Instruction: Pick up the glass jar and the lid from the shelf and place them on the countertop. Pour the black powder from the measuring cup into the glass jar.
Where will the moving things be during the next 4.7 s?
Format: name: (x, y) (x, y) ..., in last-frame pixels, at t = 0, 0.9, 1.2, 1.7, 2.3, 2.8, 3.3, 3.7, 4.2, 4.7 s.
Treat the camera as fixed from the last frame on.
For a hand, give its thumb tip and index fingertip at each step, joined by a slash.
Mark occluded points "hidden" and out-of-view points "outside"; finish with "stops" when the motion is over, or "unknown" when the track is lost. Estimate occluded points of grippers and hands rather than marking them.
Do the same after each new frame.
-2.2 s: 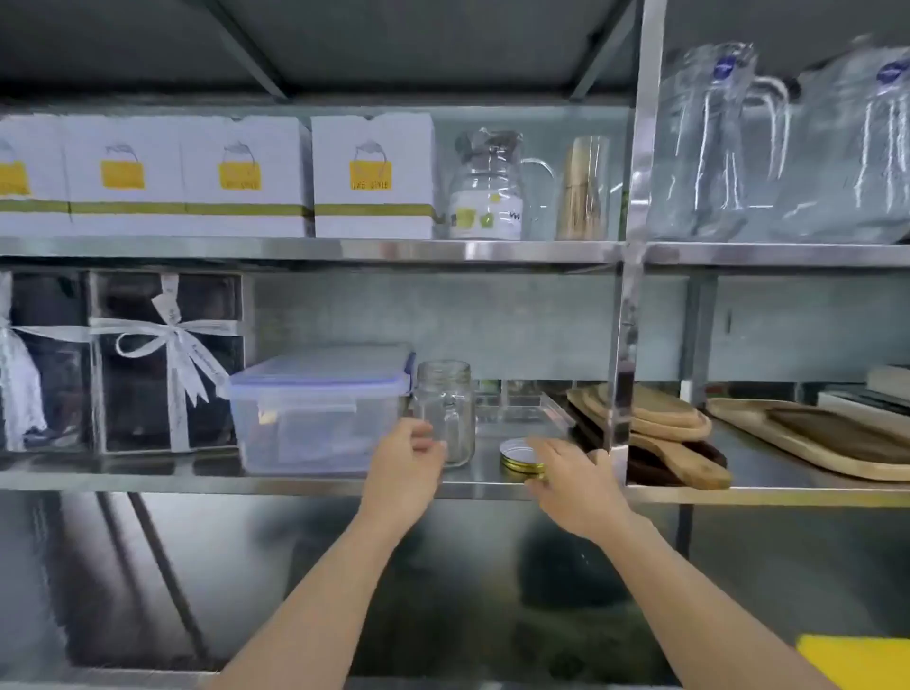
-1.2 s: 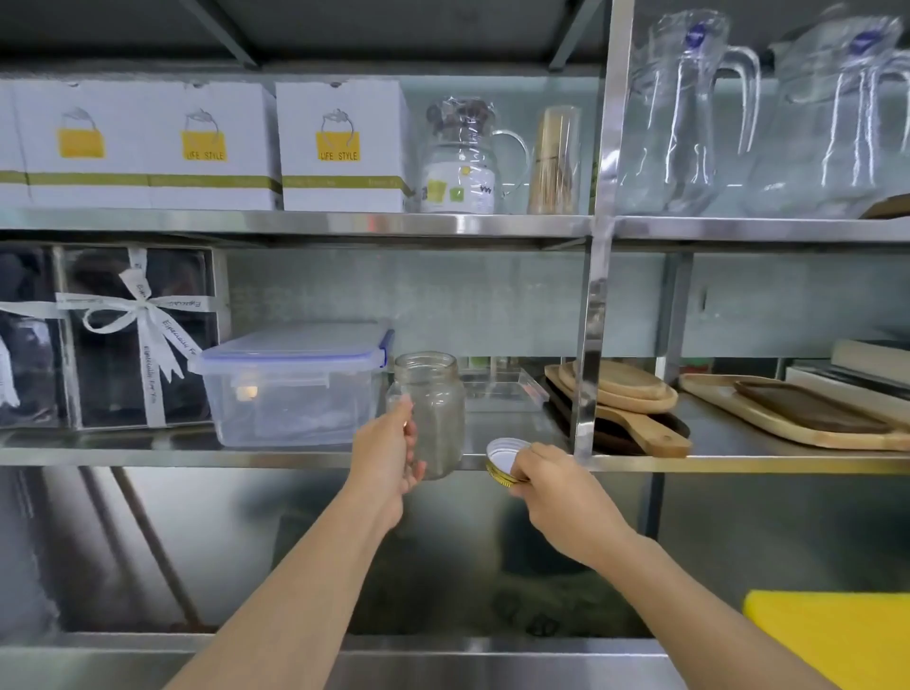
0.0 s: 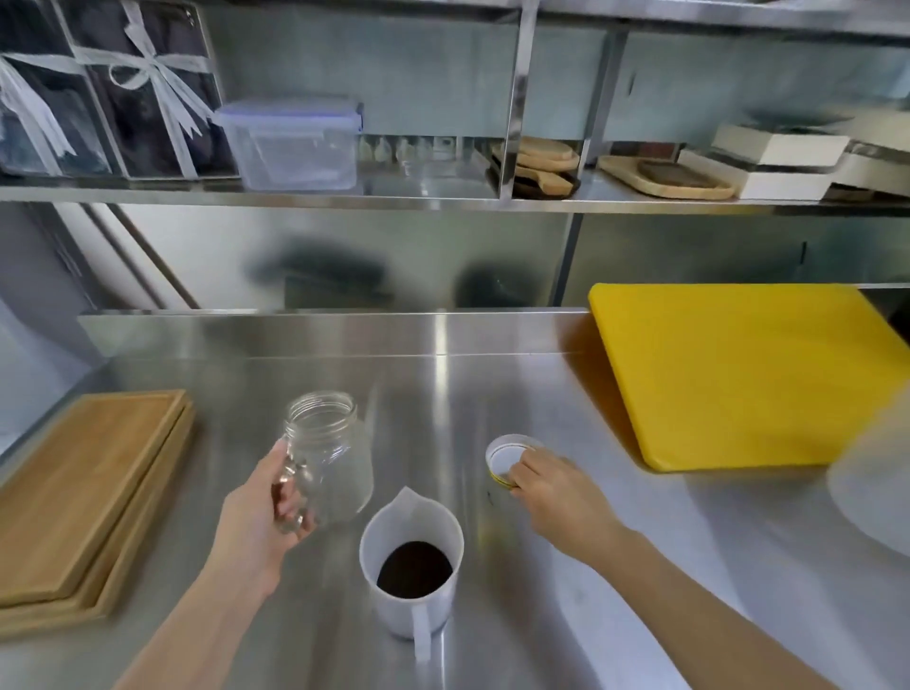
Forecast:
glass jar with handle: (330, 461) (311, 557) (306, 563) (302, 566) (301, 567) (316, 566) (321, 571) (341, 562) stops
gold metal jar lid: (510, 460) (501, 568) (505, 576) stops
translucent plastic measuring cup: (412, 566) (412, 566) (412, 566) (420, 582) (441, 571) (445, 527) (442, 459) (405, 453) (379, 453) (373, 458)
left hand: (292, 440)/(297, 473) (281, 557)/(293, 589) (279, 556)/(290, 606) (269, 563)/(282, 629) (261, 571)/(289, 609) (269, 562)/(294, 556) (311, 581)/(319, 572) (319, 570)/(326, 572) stops
right hand: (531, 520)/(514, 489) (504, 615)/(502, 615) (444, 636)/(437, 649) (435, 625)/(448, 657) (482, 546)/(479, 562) (475, 492)/(476, 510) (445, 418)/(440, 430) (377, 413)/(385, 412) (343, 430)/(356, 422) (339, 450)/(346, 432)

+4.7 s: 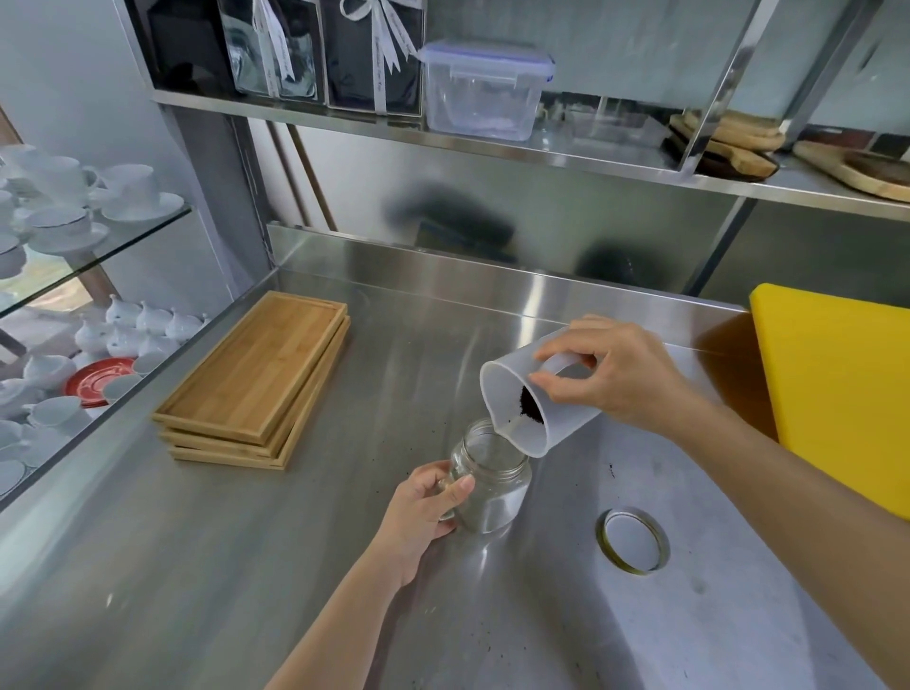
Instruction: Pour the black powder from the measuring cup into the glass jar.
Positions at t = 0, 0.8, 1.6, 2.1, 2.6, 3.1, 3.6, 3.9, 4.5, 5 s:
translucent plastic measuring cup: (540, 396) (528, 397) (525, 384) (524, 384) (523, 381) (521, 382) (524, 381) (525, 377) (526, 367) (531, 365)
left hand: (471, 477)/(464, 480) (476, 477)/(473, 468) (475, 477)/(471, 474) (476, 477)/(472, 476) (476, 476)/(474, 471) (476, 475)/(468, 479) (477, 475)/(473, 470) stops
right hand: (531, 377)/(537, 362) (520, 393)/(520, 384) (512, 383)/(515, 373) (507, 387)/(511, 373) (507, 386)/(515, 375) (504, 393)/(510, 381) (506, 392)/(515, 382) (508, 394)/(517, 379) (506, 383)/(516, 372) (510, 382)/(523, 372)

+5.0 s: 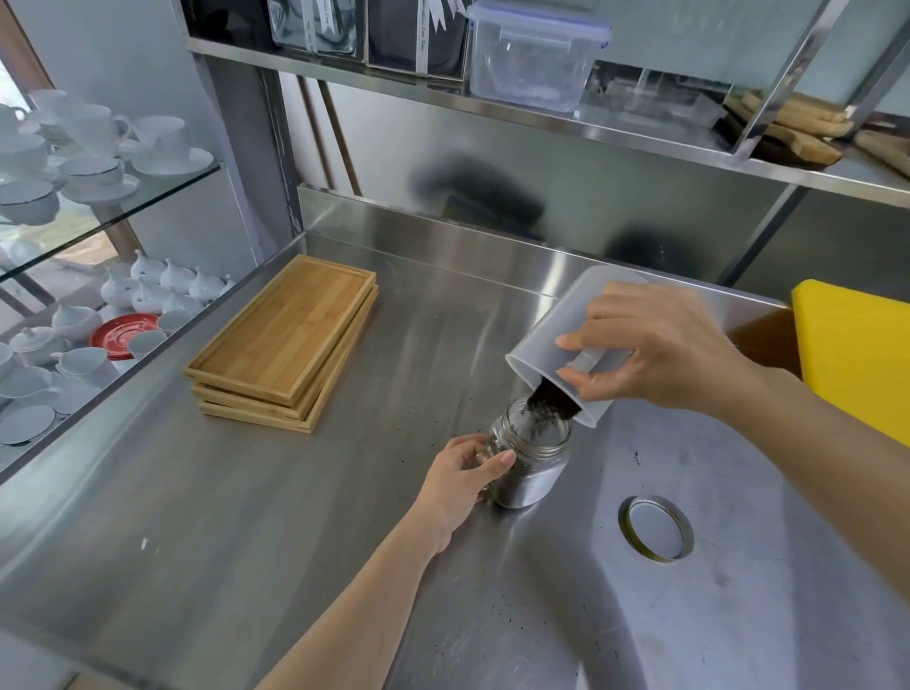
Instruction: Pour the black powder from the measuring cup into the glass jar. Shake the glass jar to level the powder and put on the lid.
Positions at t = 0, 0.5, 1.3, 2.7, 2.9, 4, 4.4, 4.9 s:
translucent plastic measuring cup: (576, 344) (583, 340) (583, 344) (568, 362) (561, 373) (643, 375) (616, 408) (626, 429)
right hand: (561, 359)/(572, 350) (566, 354)/(580, 348) (565, 360)/(576, 357) (559, 393)/(565, 389) (553, 403)/(560, 399) (691, 342)/(676, 355) (659, 399)/(654, 412) (678, 439)/(667, 442)

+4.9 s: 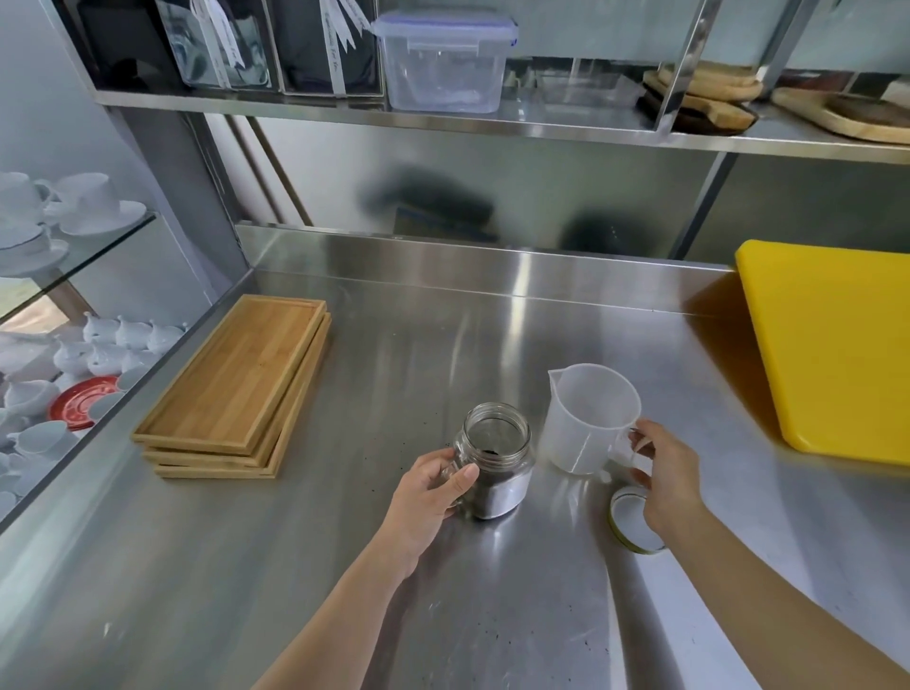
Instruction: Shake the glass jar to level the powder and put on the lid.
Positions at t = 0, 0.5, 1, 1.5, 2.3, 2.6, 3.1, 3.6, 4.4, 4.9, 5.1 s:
glass jar with handle: (495, 461) (494, 463) (475, 464) (476, 497) (471, 478) (482, 479) (478, 477) (453, 464) (464, 469) (477, 482) (479, 484)
left hand: (474, 463)/(471, 471) (472, 464)/(472, 468) (434, 433)/(441, 431) (454, 447)/(478, 453) (430, 435)/(459, 430) (380, 423)/(396, 403) (465, 439)/(494, 461) (446, 433)/(482, 443) (440, 435)/(469, 442) (446, 451)/(470, 457) (449, 449)/(467, 453)
right hand: (638, 422)/(628, 427) (525, 477)/(538, 416) (499, 504)/(504, 435) (471, 555)/(477, 456) (458, 531)/(479, 439) (462, 529)/(486, 439) (462, 534)/(482, 436) (478, 418)/(449, 423) (494, 433)/(457, 437) (509, 446)/(469, 449) (508, 446)/(474, 451)

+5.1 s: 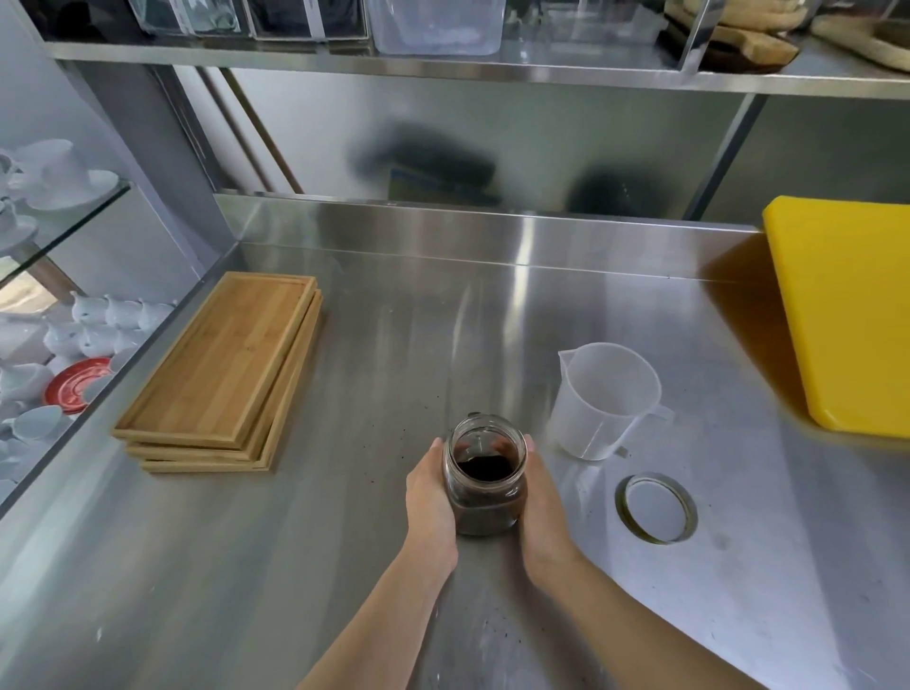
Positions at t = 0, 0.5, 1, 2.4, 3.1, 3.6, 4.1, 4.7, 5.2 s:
glass jar with handle: (485, 475) (483, 475) (481, 474) (486, 493) stops
gold metal jar lid: (657, 508) (657, 508) (654, 514) (484, 465) (477, 474) (476, 477) (479, 475) (476, 481) (476, 485)
left hand: (452, 439)/(471, 441) (458, 422)/(469, 433) (461, 423)/(468, 422) (446, 438)/(472, 440) (515, 530)/(482, 437) stops
right hand: (516, 436)/(478, 440) (592, 471)/(589, 481) (622, 522)/(648, 466) (461, 483)/(500, 429) (469, 500)/(455, 404) (486, 494)/(442, 414) (502, 490)/(445, 430) (475, 506)/(442, 425) (493, 493)/(434, 441)

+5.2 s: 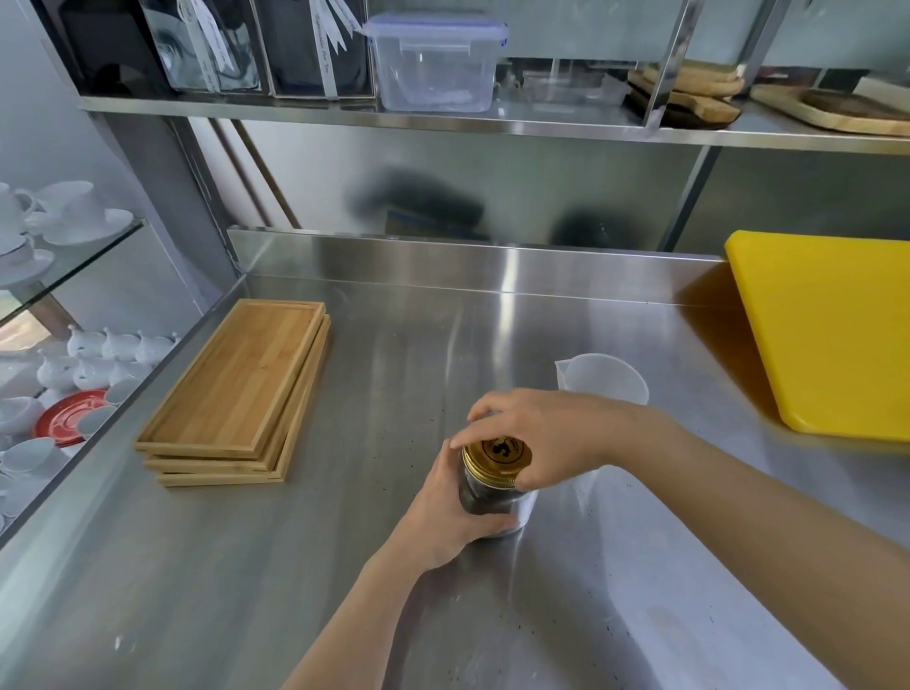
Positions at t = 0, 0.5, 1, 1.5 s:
left hand: (525, 518)/(489, 432) (524, 519)/(490, 434) (527, 523)/(492, 448) (533, 509)/(480, 450)
right hand: (505, 481)/(450, 436) (483, 482)/(458, 427) (472, 478)/(469, 433) (461, 472)/(470, 434)

